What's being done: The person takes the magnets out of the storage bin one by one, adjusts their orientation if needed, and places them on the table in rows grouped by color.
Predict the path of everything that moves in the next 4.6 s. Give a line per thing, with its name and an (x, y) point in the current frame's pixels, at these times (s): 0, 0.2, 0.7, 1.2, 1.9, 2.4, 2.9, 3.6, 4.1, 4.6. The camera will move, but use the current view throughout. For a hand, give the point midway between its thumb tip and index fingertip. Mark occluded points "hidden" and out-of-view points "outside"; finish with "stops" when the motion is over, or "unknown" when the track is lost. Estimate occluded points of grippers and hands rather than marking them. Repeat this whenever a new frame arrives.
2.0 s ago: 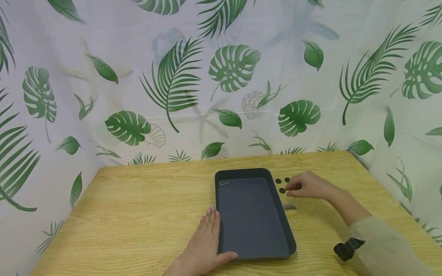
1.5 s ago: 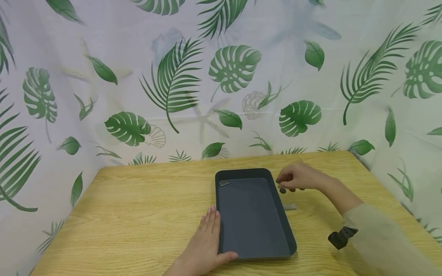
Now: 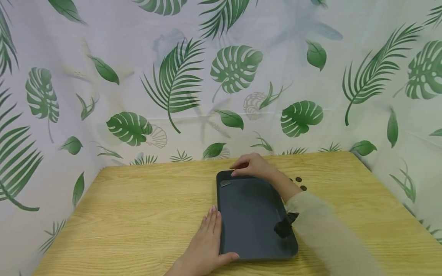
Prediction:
silver rectangular magnet: (226, 183) (226, 183) (226, 183) (225, 183) (226, 184) (226, 191) (226, 195) (236, 189) (237, 193) (238, 194)
right hand: (238, 169) (235, 171) (234, 175) (233, 180) (233, 180) (234, 186) (237, 191) (242, 185) (245, 189) (245, 191)

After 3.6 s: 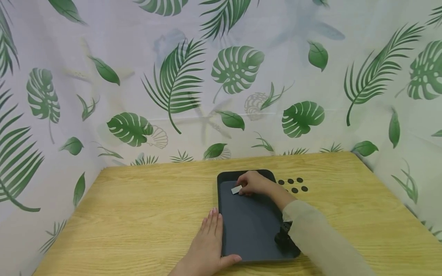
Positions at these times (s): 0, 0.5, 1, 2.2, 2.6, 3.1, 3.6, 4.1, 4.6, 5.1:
silver rectangular magnet: (237, 189) (238, 193) (239, 195) (250, 195) (264, 194) (284, 197) (307, 200) (317, 204) stops
right hand: (243, 185) (246, 190) (246, 192) (257, 191) (269, 191) (289, 195) (308, 198) (317, 201) stops

